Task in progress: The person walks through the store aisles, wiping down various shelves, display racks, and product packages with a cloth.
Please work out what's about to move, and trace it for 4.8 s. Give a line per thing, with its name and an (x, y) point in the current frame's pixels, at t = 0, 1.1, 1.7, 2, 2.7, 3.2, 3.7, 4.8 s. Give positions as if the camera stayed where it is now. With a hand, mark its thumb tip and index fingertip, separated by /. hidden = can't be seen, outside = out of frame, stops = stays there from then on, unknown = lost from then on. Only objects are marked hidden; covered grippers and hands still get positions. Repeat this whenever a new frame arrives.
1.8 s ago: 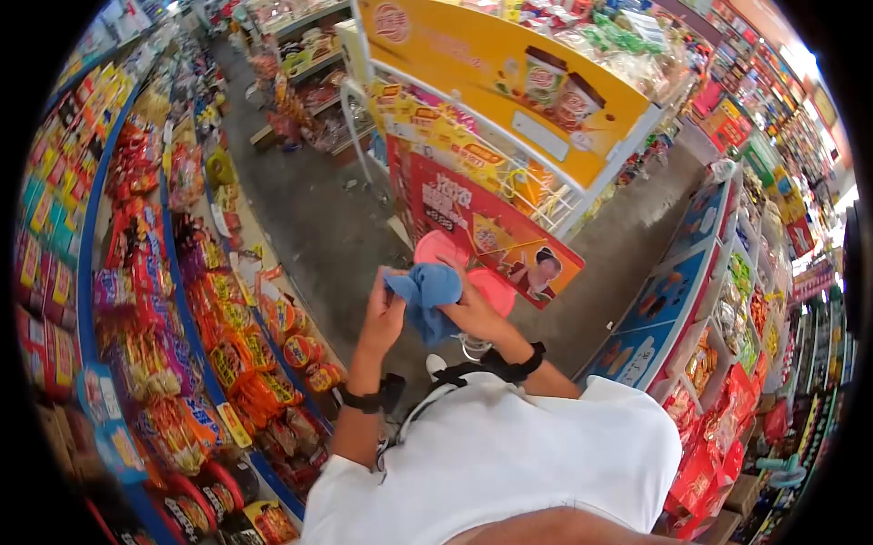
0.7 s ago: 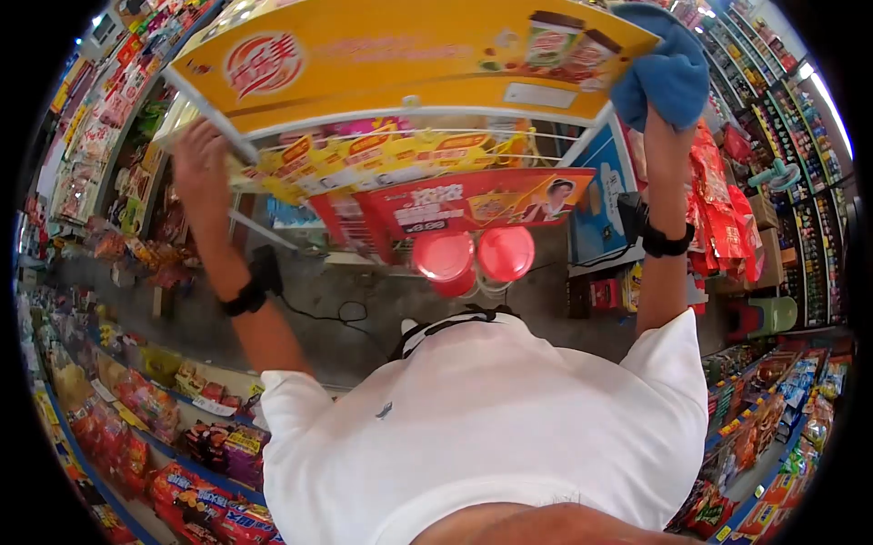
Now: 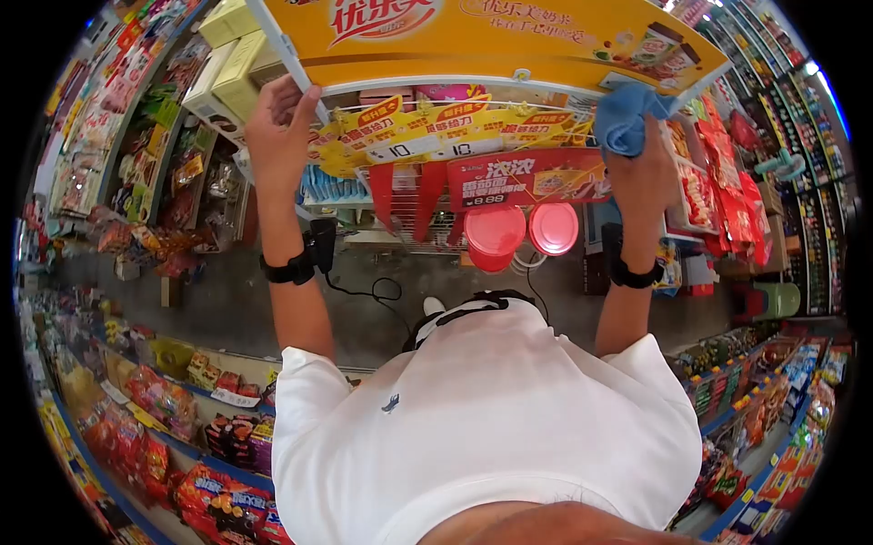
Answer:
blue cleaning cloth: (629, 117) (636, 129) (574, 112) (627, 118) (564, 112) (342, 122) (416, 113) (364, 123)
left hand: (313, 83)/(300, 74) (318, 77)/(304, 76) (309, 82)/(297, 70) (310, 80)/(300, 74) (315, 81)/(305, 76) (314, 78)/(318, 62) (321, 81)/(328, 68) (319, 84)/(324, 67)
right hand: (607, 134)/(637, 102) (603, 136)/(637, 110) (570, 133)/(604, 96) (600, 129)/(633, 102) (540, 125)/(576, 94) (337, 150)/(340, 77) (397, 121)/(427, 68) (338, 154)/(357, 79)

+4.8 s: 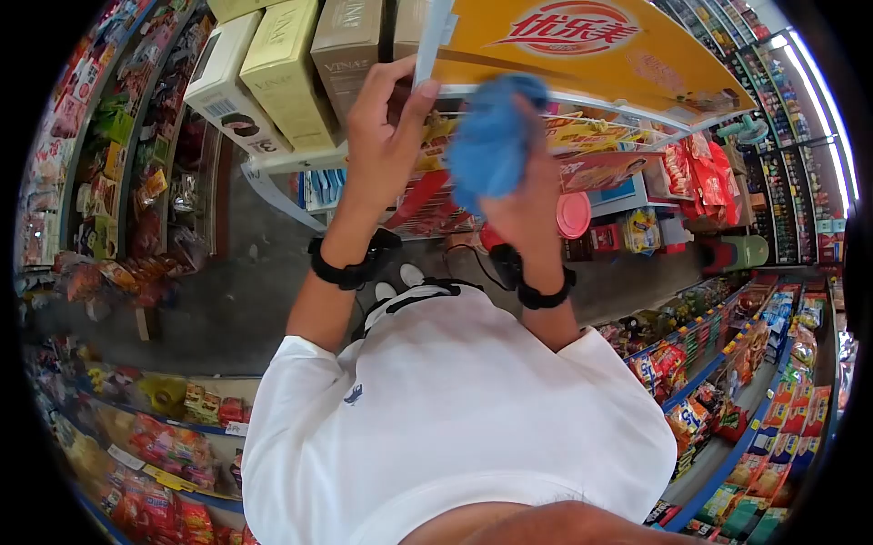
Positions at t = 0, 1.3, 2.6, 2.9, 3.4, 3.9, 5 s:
blue cleaning cloth: (491, 140) (427, 139) (725, 149) (720, 131) (718, 135) (641, 130) (320, 212)
left hand: (431, 84)/(427, 62) (395, 63)/(425, 59) (452, 72)/(435, 69) (451, 67)/(433, 61) (446, 76)/(432, 65) (408, 118)/(403, 88) (320, 250)/(314, 202)
right hand: (449, 172)/(485, 87) (411, 174)/(443, 87) (726, 136)/(732, 132) (716, 120)/(718, 110) (716, 119)/(725, 112) (616, 121)/(642, 103) (316, 234)/(322, 172)

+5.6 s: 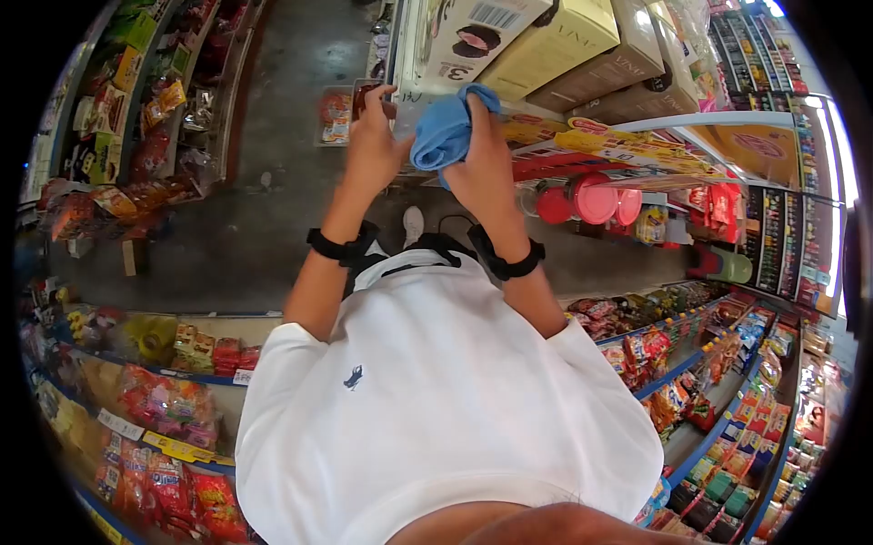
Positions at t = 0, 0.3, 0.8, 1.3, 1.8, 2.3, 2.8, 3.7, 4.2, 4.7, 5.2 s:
blue cleaning cloth: (446, 129) (472, 136) (424, 129) (436, 132) (443, 132) (435, 133) (476, 141) (494, 151) (518, 143) (487, 140) (497, 141)
clear plastic price label strip: (406, 113) (389, 101) (381, 94) (381, 100) (391, 89) (395, 89) (392, 89) (386, 97) stops
left hand: (418, 124)/(391, 86) (404, 117)/(379, 84) (390, 102)/(387, 74) (381, 93)/(383, 67) (398, 99)/(399, 60) (403, 108)/(399, 66) (393, 104)/(384, 72) (499, 172)/(498, 149) (503, 133)/(506, 124) (480, 149)/(479, 145) (473, 68)/(431, 3)
right hand: (443, 144)/(474, 89) (467, 153)/(498, 100) (434, 153)/(441, 90) (448, 148)/(449, 88) (449, 154)/(454, 93) (432, 151)/(447, 89) (466, 154)/(487, 99) (490, 179)/(522, 131) (503, 152)/(543, 116) (492, 162)/(523, 113) (498, 164)/(522, 107)

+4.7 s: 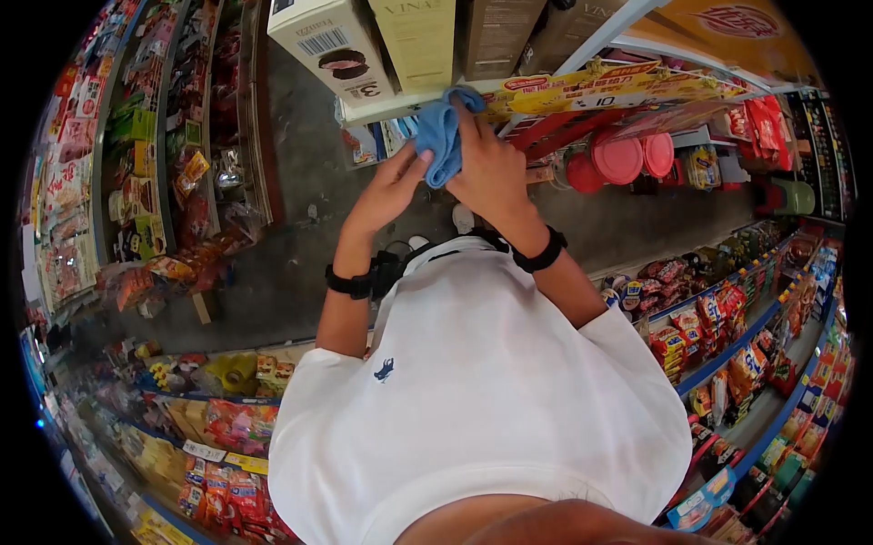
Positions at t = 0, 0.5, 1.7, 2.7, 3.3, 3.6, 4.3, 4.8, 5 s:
blue cleaning cloth: (442, 136) (450, 134) (453, 132) (405, 141) (424, 140) (381, 146) (370, 139) (392, 156) (375, 146)
left hand: (436, 148)/(444, 141) (354, 87)/(278, 60) (419, 63)/(283, 21) (378, 81)/(296, 38) (350, 128)/(334, 105) (351, 153)/(345, 140) (346, 137)/(374, 140) (377, 157)/(406, 157) (355, 150)/(386, 143)
right hand: (454, 157)/(466, 96) (461, 157)/(463, 90) (462, 152)/(461, 88) (425, 159)/(417, 97) (428, 152)/(434, 96) (372, 159)/(375, 114) (349, 158)/(352, 118) (382, 172)/(374, 130) (357, 157)/(350, 110)

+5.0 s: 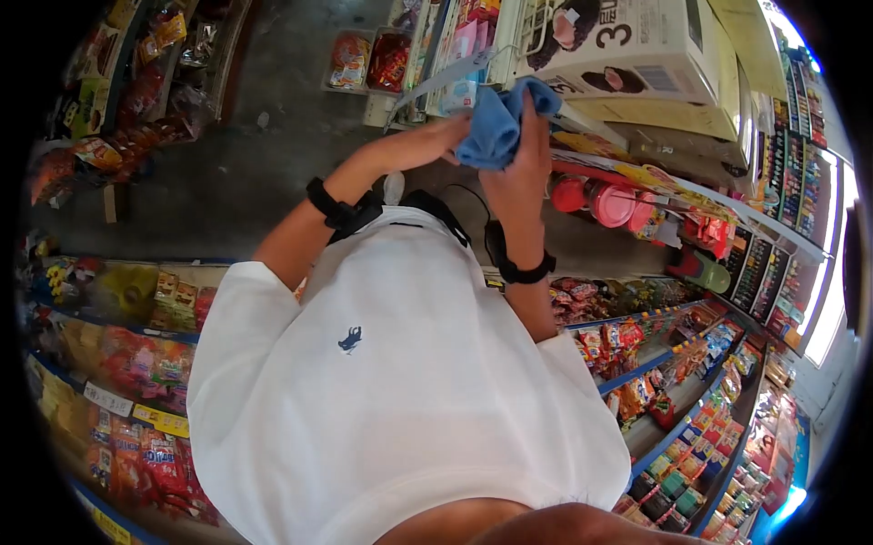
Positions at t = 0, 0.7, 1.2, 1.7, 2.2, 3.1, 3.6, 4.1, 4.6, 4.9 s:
blue cleaning cloth: (499, 125) (481, 161) (461, 142) (459, 144) (445, 139) (412, 136) (315, 138) (200, 127) (122, 89) (83, 79)
left hand: (475, 117)/(484, 117) (562, 427)/(569, 393) (637, 437)/(637, 411) (621, 416)/(643, 430) (447, 164)/(443, 166) (413, 137)/(421, 145) (291, 125)/(289, 119) (141, 168)/(148, 150) (98, 133)/(103, 124) (69, 109)/(70, 110)
right hand: (476, 126)/(516, 82) (481, 166)/(492, 142) (468, 154)/(478, 123) (470, 154)/(482, 127) (457, 159)/(467, 131) (422, 159)/(431, 133) (322, 175)/(330, 158) (241, 107)/(248, 92) (145, 44)/(141, 71) unknown

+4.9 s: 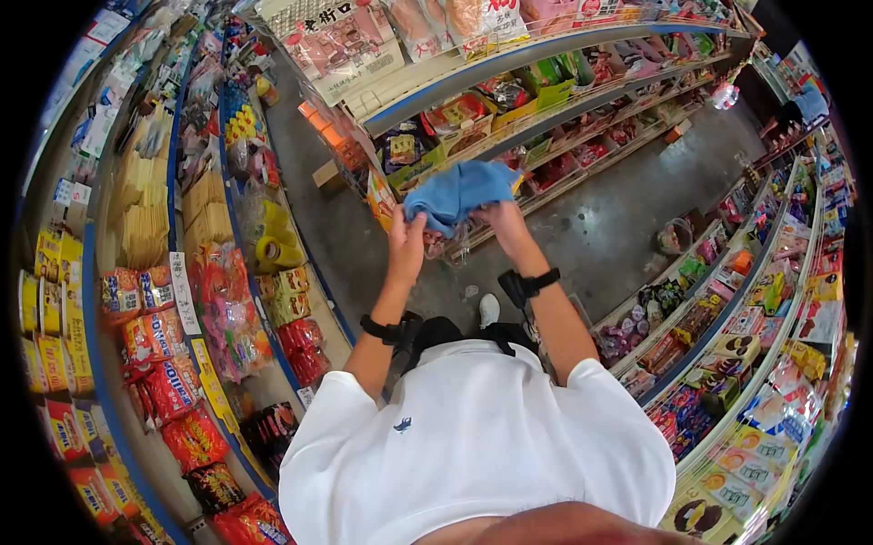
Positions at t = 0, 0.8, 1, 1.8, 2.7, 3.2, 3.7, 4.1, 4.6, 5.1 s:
blue cleaning cloth: (457, 195) (426, 115) (476, 97) (442, 108) (429, 104) (435, 107) (439, 101) (467, 86) (307, 192) (222, 180)
left hand: (428, 215)/(423, 201) (106, 391)/(96, 348) (103, 403)/(83, 407) (83, 366)/(62, 368) (95, 420)/(68, 396) (67, 352)/(44, 310) (88, 255)/(78, 205) (92, 314)/(79, 273) (81, 287)/(76, 262) (155, 179)/(150, 175)
right hand: (491, 173)/(471, 172) (418, 131)/(419, 111) (457, 101)/(466, 85) (431, 125)/(429, 104) (413, 117)/(416, 95) (434, 116)/(434, 95) (426, 123)/(428, 99) (461, 94)/(463, 77) (302, 203)/(303, 185) (222, 188)/(220, 173)

